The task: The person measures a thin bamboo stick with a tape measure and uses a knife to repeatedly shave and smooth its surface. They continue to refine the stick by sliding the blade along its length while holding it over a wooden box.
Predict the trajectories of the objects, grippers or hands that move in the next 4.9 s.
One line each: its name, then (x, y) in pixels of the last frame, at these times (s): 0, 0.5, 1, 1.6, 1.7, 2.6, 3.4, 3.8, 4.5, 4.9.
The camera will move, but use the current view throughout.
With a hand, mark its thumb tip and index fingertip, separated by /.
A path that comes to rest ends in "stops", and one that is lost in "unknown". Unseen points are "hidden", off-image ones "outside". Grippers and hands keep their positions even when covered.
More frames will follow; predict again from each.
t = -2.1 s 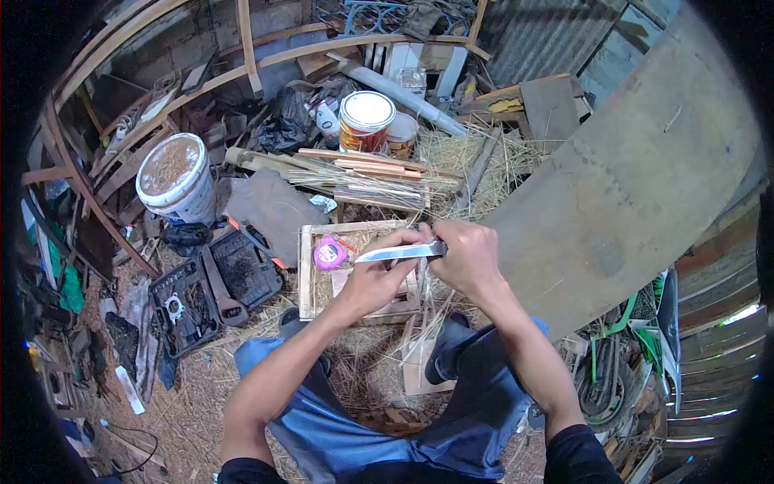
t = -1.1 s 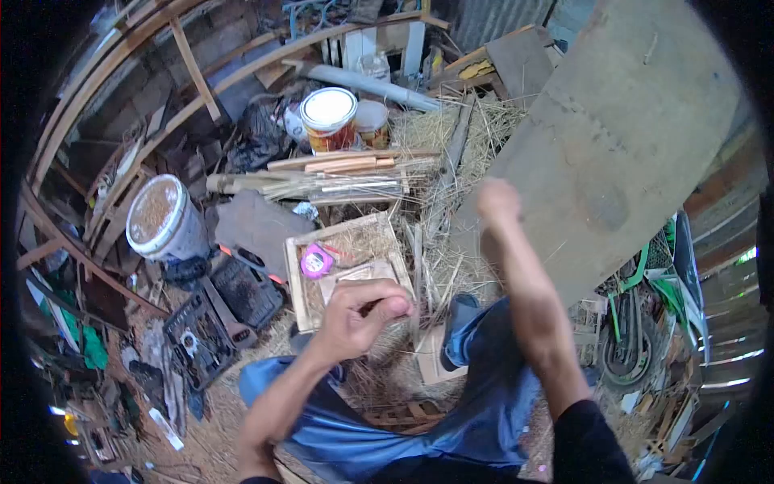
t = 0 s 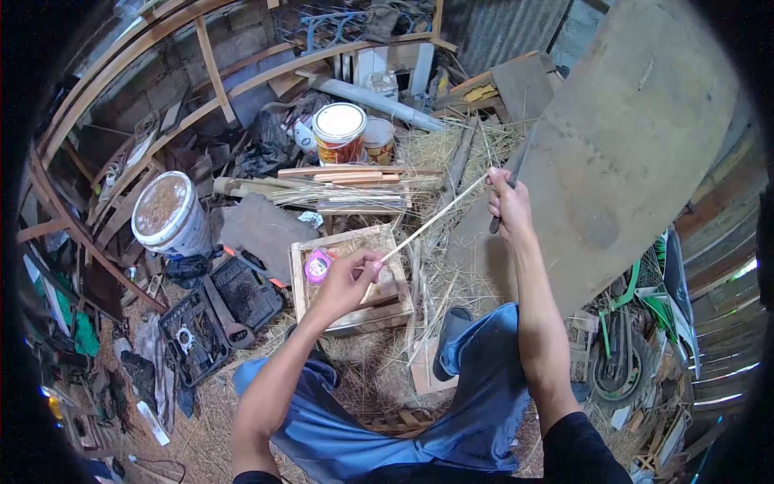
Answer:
thin bamboo stick: (429, 223) (417, 199) (440, 241) (400, 211) (397, 211) (401, 219) (426, 236) (399, 228) (429, 282) (385, 223)
knife with black handle: (513, 177) (384, 241) (492, 197) (387, 233) (370, 248) (490, 193) (487, 178) (387, 256) (377, 249) (372, 245)
left hand: (380, 261)/(380, 256) (388, 256)/(392, 249) (396, 293)/(405, 283) (380, 257)/(393, 253) (378, 257)/(391, 254) (376, 270)/(386, 269) (405, 277)/(408, 272) (388, 256)/(392, 251) (410, 309)/(418, 298) (373, 250)/(383, 243)
right hand: (493, 166)/(489, 171) (406, 242)/(409, 245) (491, 199)/(490, 200) (405, 238)/(406, 234) (400, 249)/(403, 242) (480, 201)/(487, 214) (448, 184)/(442, 185) (414, 243)/(417, 245) (496, 206)/(500, 211) (405, 236)/(402, 234)

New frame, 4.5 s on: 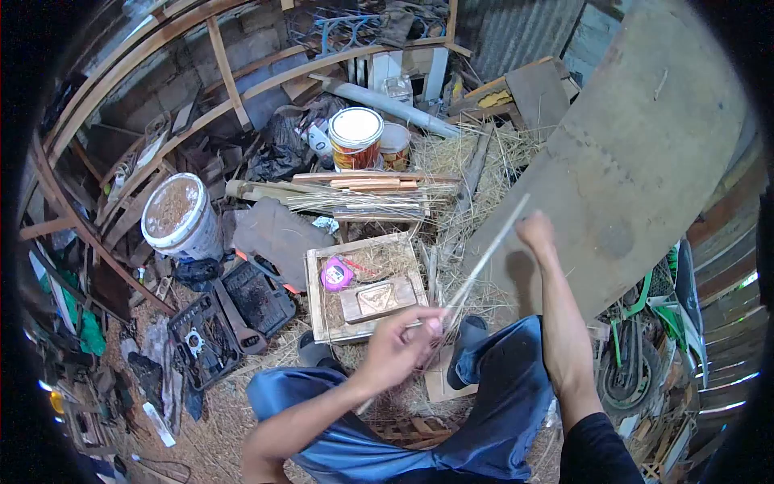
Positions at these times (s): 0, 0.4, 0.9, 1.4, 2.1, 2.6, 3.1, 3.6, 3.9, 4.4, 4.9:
thin bamboo stick: (457, 296) (413, 235) (463, 275) (420, 246) (396, 261) (414, 281) (427, 278) (370, 216) (348, 207) (349, 246) (370, 245)
knife with black handle: (403, 261) (397, 257) (413, 248) (426, 240) (429, 234) (445, 219) (460, 207) (447, 204) (413, 248) (423, 234) (405, 235)
left hand: (438, 324)/(446, 312) (400, 263)/(410, 255) (440, 308)/(445, 292) (409, 273)/(409, 253) (395, 268)/(402, 259) (409, 294)/(415, 279) (426, 286)/(430, 272) (380, 236)/(382, 230) (376, 228)/(377, 226) (334, 222)/(331, 217) (364, 232)/(359, 224)
right hand: (517, 216)/(520, 221) (430, 248)/(428, 246) (524, 200)/(524, 203) (458, 222)/(459, 226) (446, 240)/(444, 238) (498, 206)/(501, 208) (482, 213)/(479, 214) (437, 222)/(439, 227) (404, 256)/(408, 252) (422, 246)/(425, 247) (409, 247)/(415, 249)

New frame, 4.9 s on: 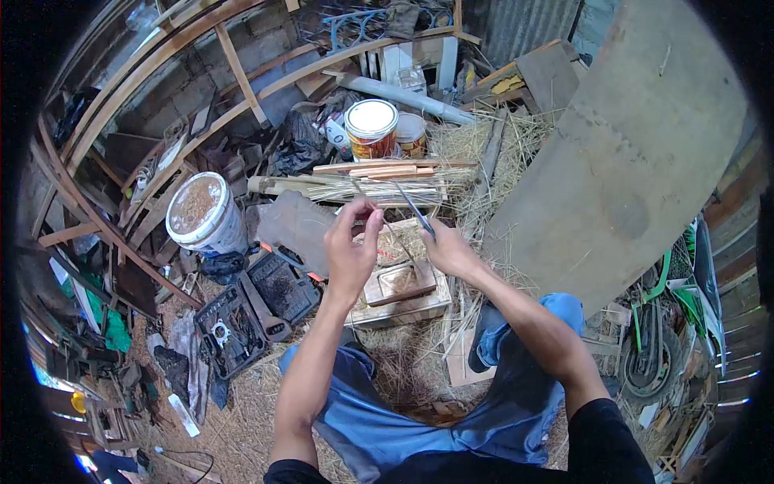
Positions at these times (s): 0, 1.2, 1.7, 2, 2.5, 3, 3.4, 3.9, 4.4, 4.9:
thin bamboo stick: (385, 223) (404, 242) (402, 237) (405, 238) (403, 234) (399, 241) (401, 236) (394, 240) (404, 242) (383, 234)
knife with black handle: (420, 215) (436, 280) (418, 277) (435, 280) (408, 247) (431, 280) (411, 248) (427, 281) (434, 283) (405, 280)
left hand: (378, 211)/(373, 204) (396, 232)/(393, 224) (401, 232)/(397, 227) (402, 229)/(397, 224) (400, 229)/(396, 225) (392, 222)/(387, 218) (403, 228)/(398, 224) (391, 223)/(385, 228) (403, 226)/(397, 234) (385, 221)/(381, 232)
right hand: (424, 227)/(430, 229) (451, 303)/(450, 296) (427, 288)/(428, 272) (448, 305)/(448, 299) (422, 280)/(423, 264) (441, 307)/(442, 297) (417, 276)/(419, 269) (429, 299)/(433, 300) (444, 309)/(444, 299) (412, 294)/(416, 278)

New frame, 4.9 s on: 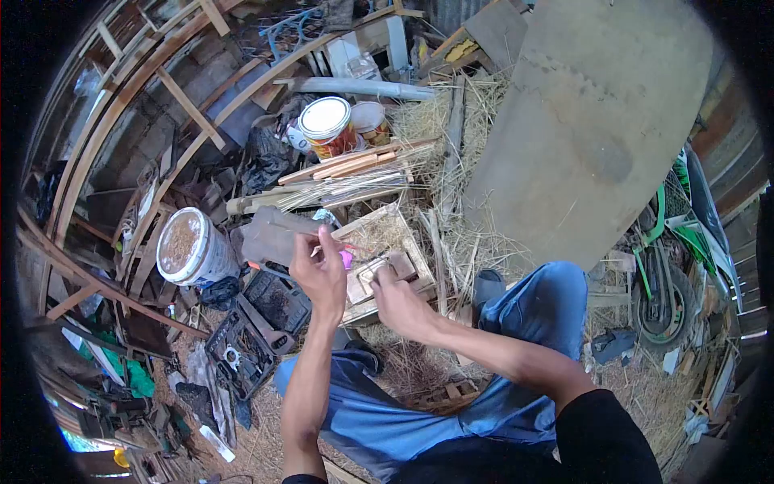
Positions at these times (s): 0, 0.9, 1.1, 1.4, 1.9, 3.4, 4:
thin bamboo stick: (329, 238) (332, 242) (334, 243) (273, 231) (284, 235) (383, 173) (362, 148)
knife with black handle: (371, 276) (365, 274) (409, 280) (418, 261) (370, 228) (389, 194) (433, 156)
left hand: (327, 225)/(328, 236) (325, 231)/(328, 242) (324, 227)/(327, 241) (258, 217)/(265, 225) (235, 222)/(244, 220) (361, 246)/(369, 238) (350, 232)/(362, 227)
right hand: (380, 288)/(382, 271) (377, 291)/(376, 275) (421, 298)/(423, 289) (419, 254)/(422, 254) (383, 250)/(386, 252) (403, 192)/(405, 183) (421, 142)/(419, 148)

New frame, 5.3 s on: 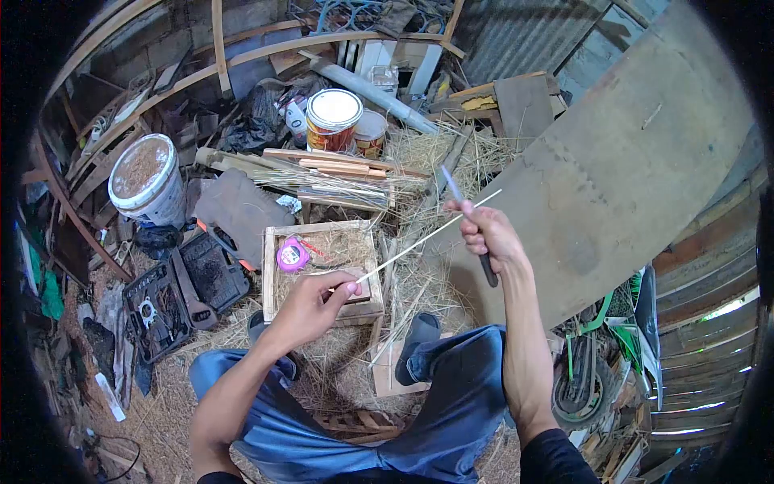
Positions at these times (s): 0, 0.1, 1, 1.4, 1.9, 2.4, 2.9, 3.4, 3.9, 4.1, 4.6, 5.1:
thin bamboo stick: (423, 240) (424, 240) (443, 214) (408, 222) (430, 222) (428, 223) (426, 223) (394, 193) (395, 113) (384, 119) (374, 132) (367, 135)
knife with black handle: (469, 226) (485, 221) (384, 259) (455, 220) (391, 256) (398, 261) (460, 231) (525, 227) (442, 231) (376, 275) (350, 302) (353, 304)
left hand: (350, 284)/(354, 282) (349, 282)/(353, 280) (359, 265)/(362, 256) (334, 268)/(334, 266) (351, 270)/(353, 266) (350, 277)/(354, 274) (341, 272)/(343, 269) (300, 253)/(305, 250) (341, 232)/(349, 231) (355, 242)/(358, 230) (374, 257)/(349, 227) (365, 250)/(341, 227)
right hand: (466, 200)/(451, 206) (481, 196)/(466, 201) (374, 239)/(362, 249) (456, 195)/(440, 203) (379, 243)/(368, 245) (390, 242)/(381, 252) (473, 196)/(446, 192) (542, 196)/(520, 197) (461, 209)/(443, 184) (399, 264)/(380, 218) (369, 280)/(355, 228) (368, 285)/(351, 232)

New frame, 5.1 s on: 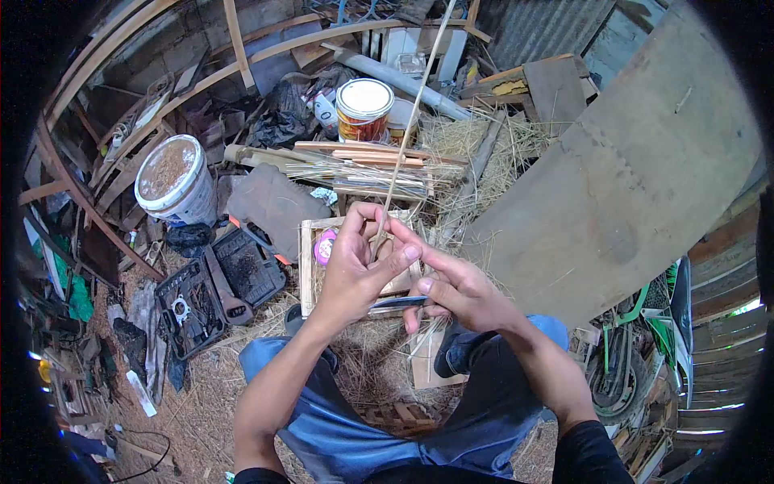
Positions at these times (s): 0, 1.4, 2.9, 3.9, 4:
thin bamboo stick: (411, 121) (330, 161) (394, 270) (389, 269) (395, 273)
knife with black handle: (402, 302) (413, 239) (390, 292) stops
left hand: (415, 244)/(388, 221) (359, 194)/(361, 186) (388, 265)/(388, 261) (384, 261)/(381, 258) (391, 266)/(388, 263)
right hand: (419, 281)/(398, 225) (404, 255)/(408, 251) (398, 301)/(400, 295) stops

